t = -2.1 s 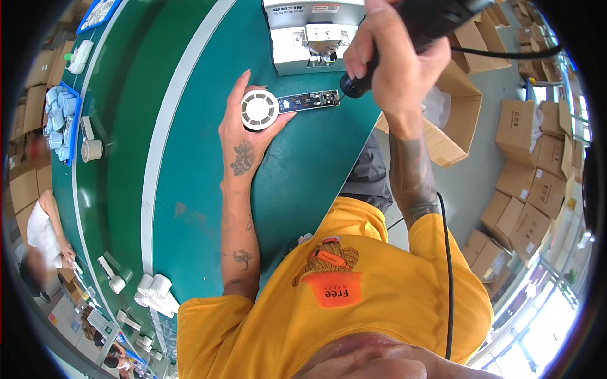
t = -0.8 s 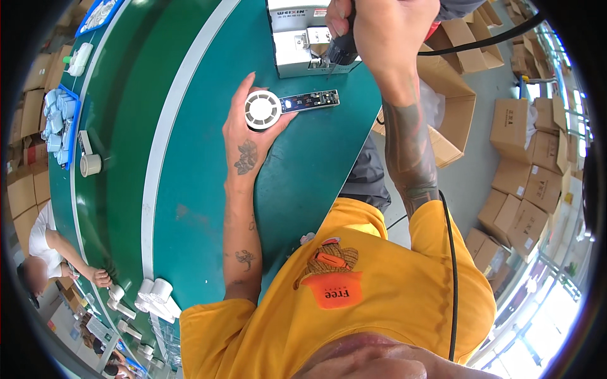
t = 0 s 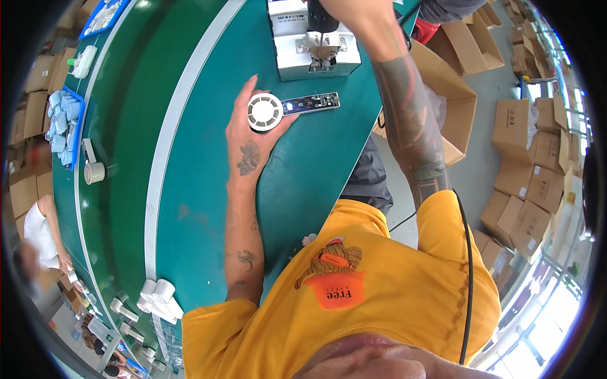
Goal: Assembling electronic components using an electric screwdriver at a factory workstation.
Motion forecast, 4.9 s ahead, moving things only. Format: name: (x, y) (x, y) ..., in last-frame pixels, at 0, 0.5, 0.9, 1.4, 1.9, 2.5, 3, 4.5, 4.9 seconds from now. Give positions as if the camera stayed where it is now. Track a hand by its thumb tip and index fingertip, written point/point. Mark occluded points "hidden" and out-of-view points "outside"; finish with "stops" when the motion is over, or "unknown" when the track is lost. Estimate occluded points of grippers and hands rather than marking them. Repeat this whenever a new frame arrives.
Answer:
black electric screwdriver: (323, 11) (352, 36) (343, 31) (331, 24) (344, 44) (400, 44) (416, 50) (378, 46) (397, 38)

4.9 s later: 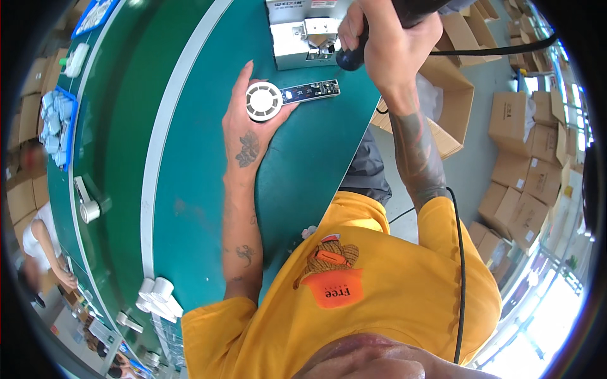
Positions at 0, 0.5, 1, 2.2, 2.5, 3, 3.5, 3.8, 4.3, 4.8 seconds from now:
black electric screwdriver: (389, 21) (309, 33) (288, 54) (300, 51) (303, 52) (324, 38) (374, 75) (367, 75) (368, 76) (444, 24)
white handheld fan with exposed circuit board: (283, 97) (289, 98) (291, 97) (293, 98) (290, 99) (284, 100) (152, 157) (84, 114) (80, 147) (80, 147)
white handheld fan with exposed circuit board: hidden hidden hidden hidden hidden hidden hidden hidden outside (171, 107)
left hand: (295, 106)/(251, 64) (302, 108)/(252, 63) (306, 107)/(257, 61) (307, 107)/(258, 61) (306, 108)/(259, 63) (303, 109)/(276, 72) (164, 180)/(141, 168) (94, 118)/(70, 123) outside (173, 110)/(149, 99)
right hand: outside/(362, 1) outside outside outside (255, 1)/(273, 6) (270, 26)/(293, 24) (386, 44)/(371, 50) (388, 51)/(364, 50) (385, 56)/(353, 49) (492, 42)/(387, 5)

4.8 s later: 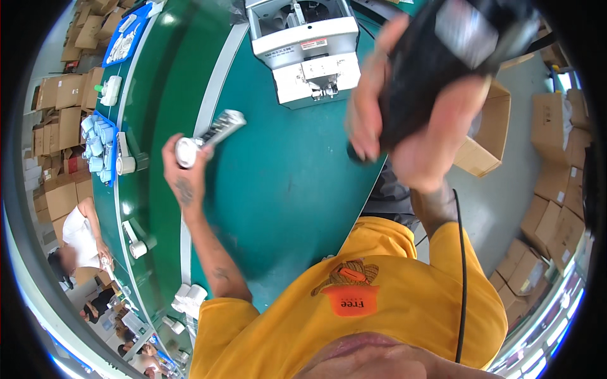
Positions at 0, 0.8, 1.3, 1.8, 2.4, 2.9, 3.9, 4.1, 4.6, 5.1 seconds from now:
black electric screwdriver: (427, 66) (327, 69) (327, 82) (341, 88) (300, 73) (313, 75) (292, 76) (281, 93) (266, 100) (275, 101)
white handheld fan with exposed circuit board: (204, 142) (279, 140) (279, 141) (279, 140) (280, 139) (280, 140) (308, 138) stops
left hand: (205, 146)/(183, 135) (292, 146)/(254, 121) (292, 147)/(253, 122) (293, 146)/(253, 121) (293, 145)/(254, 120) (290, 146)/(254, 119) (318, 148)/(281, 115) stops
right hand: (483, 89)/(368, 48) (319, 4)/(318, 21) (330, 26)/(325, 43) (338, 81)/(324, 53) outside (293, 13)/(298, 24) outside (248, 15)/(265, 29) (227, 51)/(245, 44) (248, 73)/(260, 57)

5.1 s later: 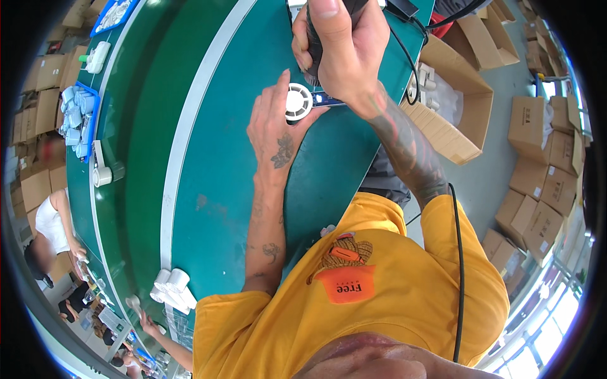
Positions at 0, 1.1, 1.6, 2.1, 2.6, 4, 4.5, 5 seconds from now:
black electric screwdriver: (321, 33) (320, 32) (344, 41) (400, 72) (401, 76) (405, 86) (377, 77) (400, 74)
white handheld fan with exposed circuit board: (312, 100) (311, 101) (307, 103) (308, 100) (130, 135) (49, 246) stops
left hand: (323, 111)/(289, 72) (323, 111)/(287, 74) (322, 113)/(288, 73) (310, 114)/(291, 78) (140, 144)/(125, 142) unknown
right hand: outside outside (338, 57)/(310, 33) (439, 44)/(403, 40) (425, 56)/(395, 56) (423, 51)/(391, 52) (400, 51)/(373, 52) (424, 52)/(399, 52)

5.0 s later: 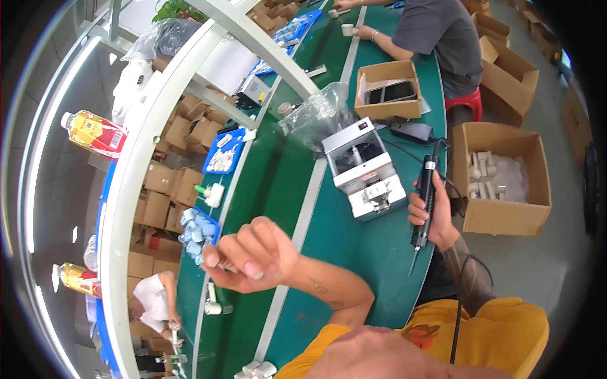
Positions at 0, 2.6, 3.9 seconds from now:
left hand: (198, 268)/(201, 257) (339, 166)/(333, 159) (334, 164)/(334, 162)
right hand: (436, 171)/(418, 183) (427, 177)/(405, 189) (427, 176)/(405, 188)

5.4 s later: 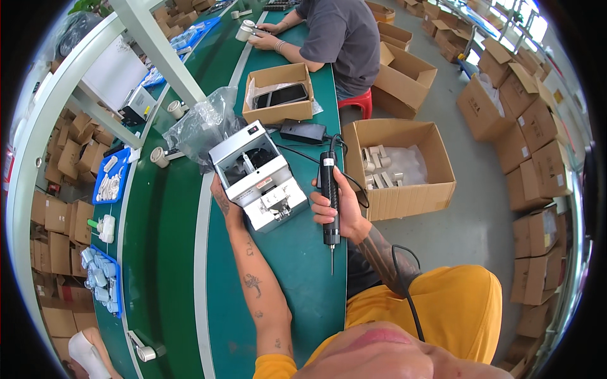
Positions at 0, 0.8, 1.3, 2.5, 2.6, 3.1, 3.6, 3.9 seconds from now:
black electric screwdriver: (329, 199) (330, 197) (326, 202) (326, 165) (263, 177) (286, 193) (284, 198) (298, 200)
white handheld fan with exposed circuit board: (165, 156) (165, 156) (173, 163) (268, 256) stops
left hand: (230, 170)/(231, 167) (135, 181)/(140, 183) (148, 167)/(156, 167) (229, 250)/(256, 248) stops
right hand: (338, 168)/(316, 183) (340, 164)/(318, 178) (334, 173)/(314, 187) (332, 142)/(294, 139) (257, 138)/(248, 138) (286, 158)/(272, 171) (290, 172)/(274, 179) (310, 211)/(281, 190)

